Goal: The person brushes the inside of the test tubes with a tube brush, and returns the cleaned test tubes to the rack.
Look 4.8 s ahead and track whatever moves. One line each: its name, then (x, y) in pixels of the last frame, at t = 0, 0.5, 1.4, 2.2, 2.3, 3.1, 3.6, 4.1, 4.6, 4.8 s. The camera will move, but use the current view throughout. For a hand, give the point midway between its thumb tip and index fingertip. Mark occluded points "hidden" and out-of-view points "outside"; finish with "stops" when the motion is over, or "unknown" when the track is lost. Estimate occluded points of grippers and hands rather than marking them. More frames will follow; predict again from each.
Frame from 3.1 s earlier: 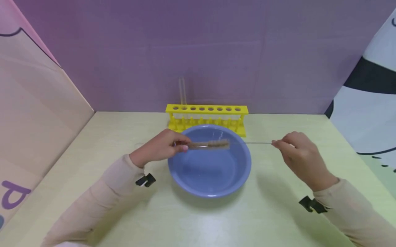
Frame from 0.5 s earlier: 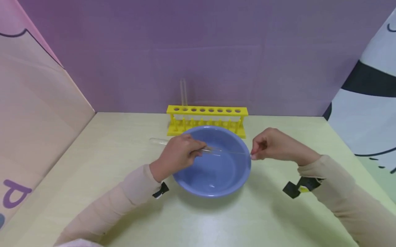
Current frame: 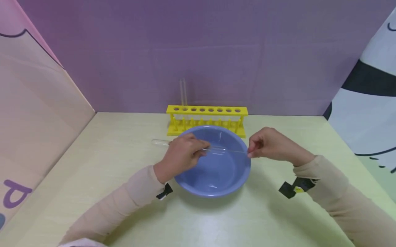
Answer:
left hand: (209, 149) (212, 148) (217, 149) (217, 149) (217, 150) (214, 153) (211, 154) stops
right hand: (251, 157) (247, 156) (243, 151) (242, 151) (241, 152) (245, 151) (252, 150) (255, 151) stops

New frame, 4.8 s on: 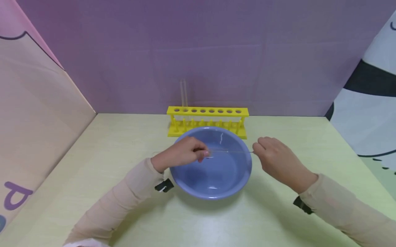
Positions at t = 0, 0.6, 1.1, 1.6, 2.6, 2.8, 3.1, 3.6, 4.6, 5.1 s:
clear glass test tube: (191, 154) (190, 149) (189, 149) (190, 150) (188, 148) (187, 149) (185, 149) (185, 149) (184, 147) (181, 149)
wire tube brush with brown bristles: (213, 153) (214, 149) (212, 148) (214, 150) (219, 150) (219, 151) (220, 152) (222, 153) (227, 152) (230, 150)
left hand: (209, 157) (209, 152) (209, 152) (210, 153) (207, 150) (205, 151) (203, 152) (203, 151) (201, 150) (199, 150)
right hand: (258, 153) (258, 149) (256, 148) (258, 148) (263, 151) (263, 152) (265, 153) (264, 160) (271, 157) (270, 156)

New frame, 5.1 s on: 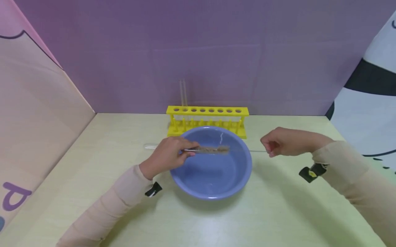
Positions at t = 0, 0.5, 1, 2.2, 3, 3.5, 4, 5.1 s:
clear glass test tube: (181, 149) (178, 149) (174, 149) (170, 150) (169, 148) (169, 146) stops
wire tube brush with brown bristles: (230, 150) (230, 148) (229, 148) (233, 147) (236, 149) (238, 150) (242, 148) (252, 146)
left hand: (198, 150) (196, 150) (193, 150) (187, 152) (186, 149) (186, 148) (187, 148) (181, 147)
right hand: (270, 156) (272, 151) (271, 150) (279, 146) (277, 153) (280, 155) (283, 153) (294, 154)

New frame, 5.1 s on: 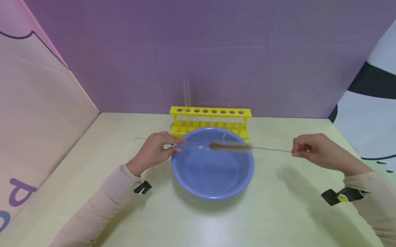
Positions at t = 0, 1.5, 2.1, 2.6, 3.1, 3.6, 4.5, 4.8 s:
clear glass test tube: (171, 143) (169, 144) (169, 148) (170, 149) (172, 151) stops
wire tube brush with brown bristles: (254, 148) (247, 147) (244, 147) (240, 148) (238, 150) (234, 152) (225, 152) (223, 153)
left hand: (184, 147) (187, 147) (187, 149) (188, 152) (189, 154) (190, 155) (192, 152) (192, 152)
right hand: (296, 156) (285, 154) (282, 149) (284, 149) (284, 151) (279, 153) (265, 158) (266, 161)

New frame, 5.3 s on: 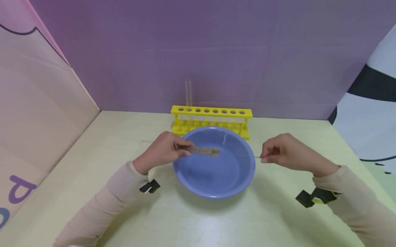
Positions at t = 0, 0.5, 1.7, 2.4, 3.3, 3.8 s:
wire tube brush with brown bristles: (221, 153) (220, 153) (217, 152) (215, 152) (209, 153) (206, 154)
right hand: (263, 163) (264, 164) (257, 161) (254, 158) (250, 161) (245, 160)

